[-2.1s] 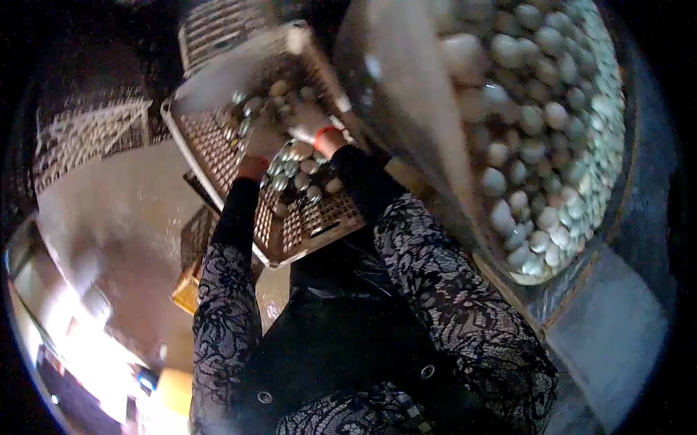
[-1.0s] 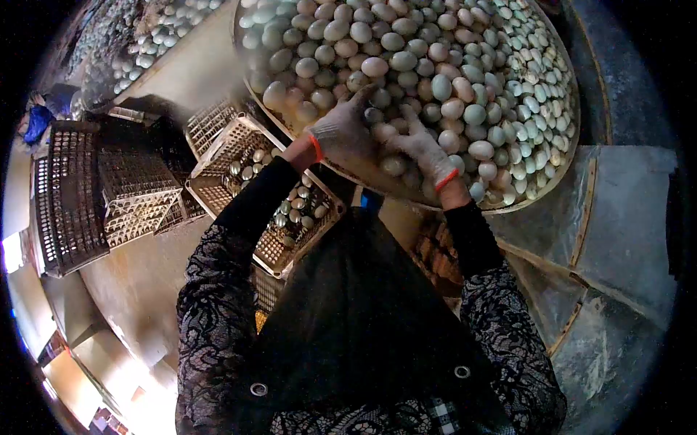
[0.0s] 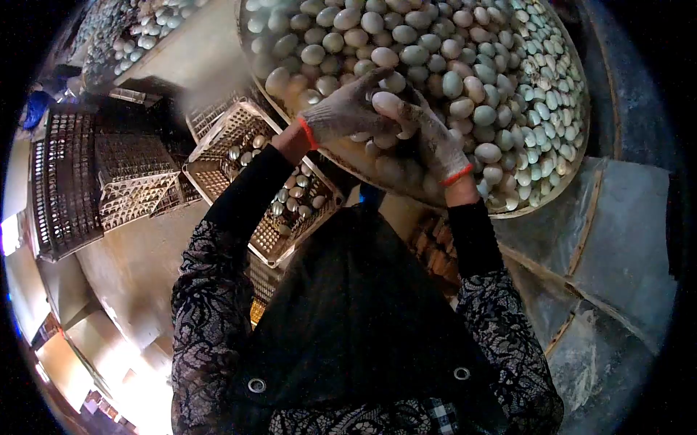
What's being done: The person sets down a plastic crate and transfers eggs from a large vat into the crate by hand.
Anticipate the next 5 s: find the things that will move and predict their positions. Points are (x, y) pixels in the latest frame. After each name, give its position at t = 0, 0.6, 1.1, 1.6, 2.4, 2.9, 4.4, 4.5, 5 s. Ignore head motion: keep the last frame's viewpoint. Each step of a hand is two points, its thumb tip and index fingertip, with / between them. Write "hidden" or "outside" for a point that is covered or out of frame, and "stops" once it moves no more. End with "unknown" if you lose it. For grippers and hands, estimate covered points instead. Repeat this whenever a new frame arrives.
handful of eggs: (390, 108) (388, 99) (209, 122) (237, 148) (241, 143) hidden hidden hidden hidden
left hand: (391, 126)/(393, 71) (390, 116)/(389, 61) (231, 134)/(208, 80) (239, 154)/(224, 132) (244, 151)/(233, 143) (323, 98)/(320, 46) (331, 110)/(338, 71) (339, 105)/(338, 61) (338, 97)/(328, 49)
right hand: (406, 114)/(397, 92) (405, 112)/(399, 86) (206, 120)/(205, 111) (256, 138)/(239, 137) (243, 157)/(245, 147) (370, 76)/(371, 50) (354, 80)/(359, 81) (357, 87)/(355, 80) (352, 77)/(341, 79)

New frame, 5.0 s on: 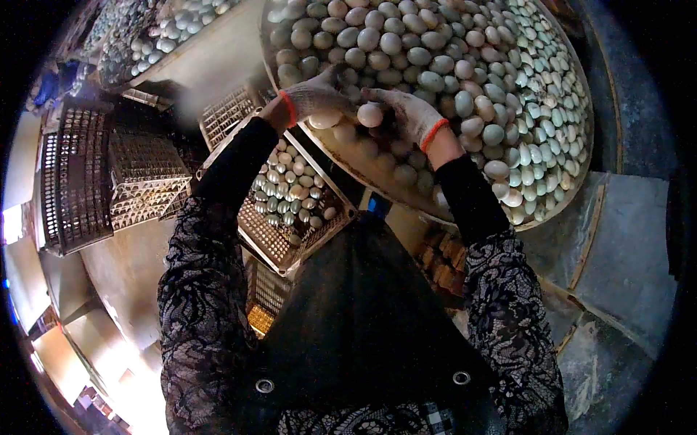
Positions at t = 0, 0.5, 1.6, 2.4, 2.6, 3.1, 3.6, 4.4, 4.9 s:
handful of eggs: (358, 108) (361, 105) (252, 107) (257, 164) hidden hidden hidden hidden hidden
handful of eggs: hidden hidden hidden hidden hidden hidden (399, 135) (395, 118) (354, 86)
left hand: (357, 112)/(347, 65) (355, 106)/(356, 70) (252, 111)/(243, 68) (248, 168)/(245, 161) (252, 169)/(248, 167) (271, 145)/(256, 121) (372, 161)/(383, 105) (401, 141)/(392, 102) (364, 128)/(333, 69)
right hand: (371, 95)/(360, 95) (375, 106)/(360, 98) (248, 102)/(243, 87) (252, 158)/(249, 159) (246, 164)/(250, 157) (342, 166)/(343, 145) (396, 161)/(428, 123) (390, 111)/(406, 104) (346, 89)/(359, 72)

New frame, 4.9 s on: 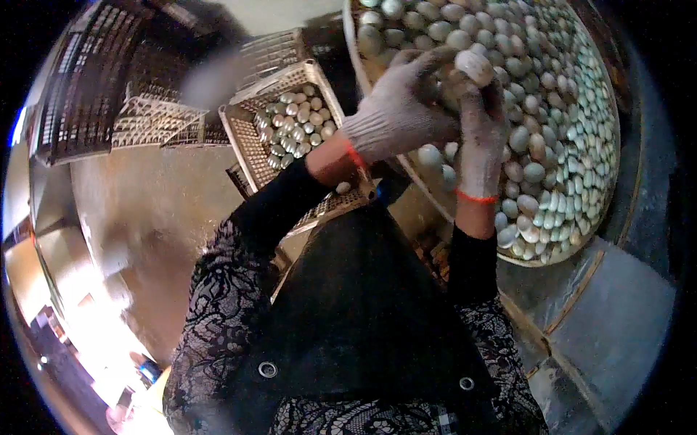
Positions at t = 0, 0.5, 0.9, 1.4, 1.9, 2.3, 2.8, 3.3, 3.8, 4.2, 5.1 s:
handful of eggs: (457, 83) (289, 113) (300, 102) hidden hidden hidden hidden hidden hidden hidden hidden
handful of eggs: hidden hidden hidden hidden (463, 158) (471, 155) (483, 134) (266, 118) (262, 120) hidden hidden
left hand: (455, 127)/(445, 57) (298, 122)/(294, 108) (298, 114)/(293, 101) (344, 111)/(339, 77) (443, 170)/(466, 136) (464, 171)/(473, 133) (473, 163)/(479, 97) (274, 123)/(260, 102) (273, 123)/(272, 121) (280, 130)/(267, 123) (431, 169)/(466, 119)
right hand: (450, 82)/(459, 70) (288, 116)/(293, 106) (300, 100)/(305, 99) (374, 158)/(381, 135) (462, 173)/(487, 160) (481, 154)/(486, 149) (506, 127)/(490, 108) (254, 106)/(260, 105) (248, 111)/(262, 108) (267, 118)/(271, 107) (478, 179)/(488, 160)

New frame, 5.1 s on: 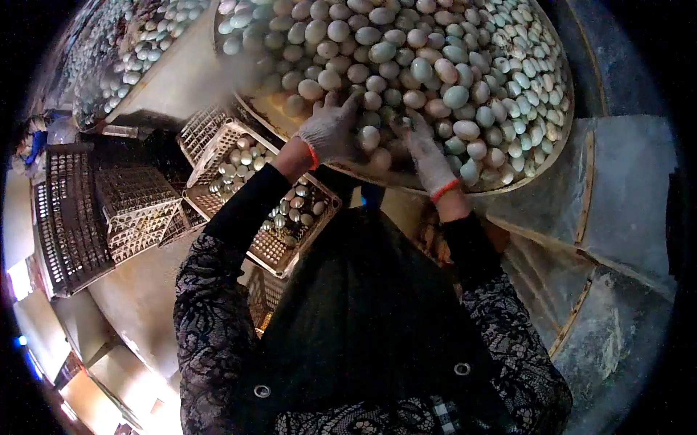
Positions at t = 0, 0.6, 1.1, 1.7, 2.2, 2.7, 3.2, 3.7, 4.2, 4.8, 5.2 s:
handful of eggs: (375, 133) (377, 121) (375, 106) (232, 196) (288, 228) hidden hidden hidden hidden hidden hidden
handful of eggs: hidden hidden hidden hidden hidden hidden hidden (393, 135) (395, 126) (388, 101) (261, 119)
left hand: (357, 154)/(359, 91) (381, 142)/(375, 84) (371, 124)/(370, 70) (251, 202)/(209, 176) (297, 229)/(277, 223) (267, 199)/(252, 189) (365, 175)/(362, 118) (394, 160)/(386, 98) (387, 143)/(380, 90) (381, 124)/(371, 64) (267, 151)/(215, 99)
right hand: (402, 137)/(406, 113) (383, 105)/(377, 104) (377, 89)/(375, 84) (220, 183)/(222, 176) (279, 221)/(286, 221) (291, 201)/(285, 184) (411, 155)/(427, 136) (395, 131)/(387, 123) (399, 133)/(390, 111) (396, 88)/(387, 86) (263, 101)/(260, 97)

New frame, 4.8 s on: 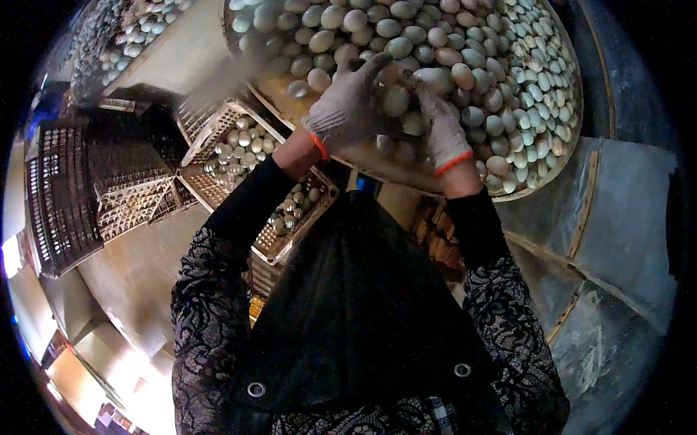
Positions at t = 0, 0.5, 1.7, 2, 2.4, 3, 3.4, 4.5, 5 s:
handful of eggs: (402, 98) (266, 104) hidden hidden hidden hidden hidden hidden hidden
handful of eggs: hidden hidden hidden hidden (401, 132) (400, 116) (395, 116) (291, 193) (302, 184)
left hand: (391, 121)/(389, 58) (271, 139)/(219, 79) (249, 206)/(243, 206) (323, 149)/(316, 106) (389, 157)/(394, 98) (409, 131)/(397, 91) (406, 122)/(395, 87) (290, 186)/(283, 174) (305, 174)/(290, 163)
right hand: (412, 85)/(401, 82) (270, 85)/(267, 80) (229, 211)/(232, 201) (417, 150)/(420, 132) (416, 141)/(437, 124) (417, 109)/(402, 102) (419, 97)/(396, 96) (294, 178)/(289, 179) (303, 171)/(303, 175)

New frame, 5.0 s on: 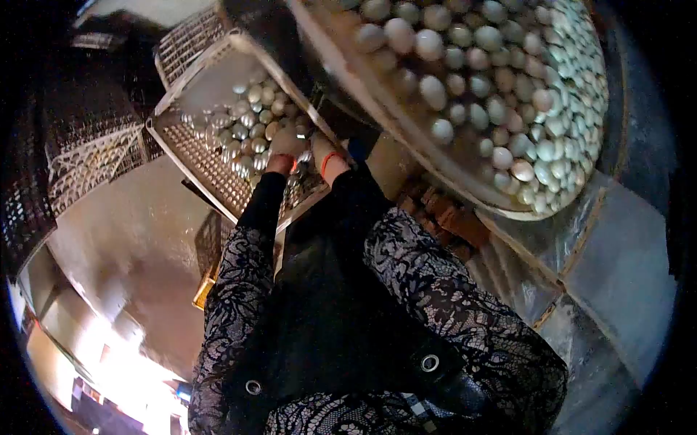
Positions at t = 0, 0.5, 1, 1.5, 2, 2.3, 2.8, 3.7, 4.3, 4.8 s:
handful of eggs: hidden hidden (462, 111) (478, 109) (494, 89) (430, 35) (266, 139) hidden hidden hidden
handful of eggs: hidden hidden hidden hidden hidden hidden hidden hidden (469, 131) (476, 117)
left hand: (310, 136)/(292, 120) (456, 114)/(461, 78) (459, 139)/(471, 84) (495, 137)/(486, 87) (520, 127)/(506, 64) (495, 94)/outside (267, 140)/(258, 122) (423, 117)/(434, 63) (464, 165)/(481, 96) (502, 163)/(498, 99)
right hand: (308, 132)/(305, 136) (523, 172)/(519, 158) (461, 122)/(461, 100) (497, 103)/(479, 91) (510, 81)/(491, 58) (403, 82)/(439, 1) (278, 125)/(272, 123) (521, 189)/(530, 168) (481, 138)/(476, 120) (485, 112)/(470, 104)

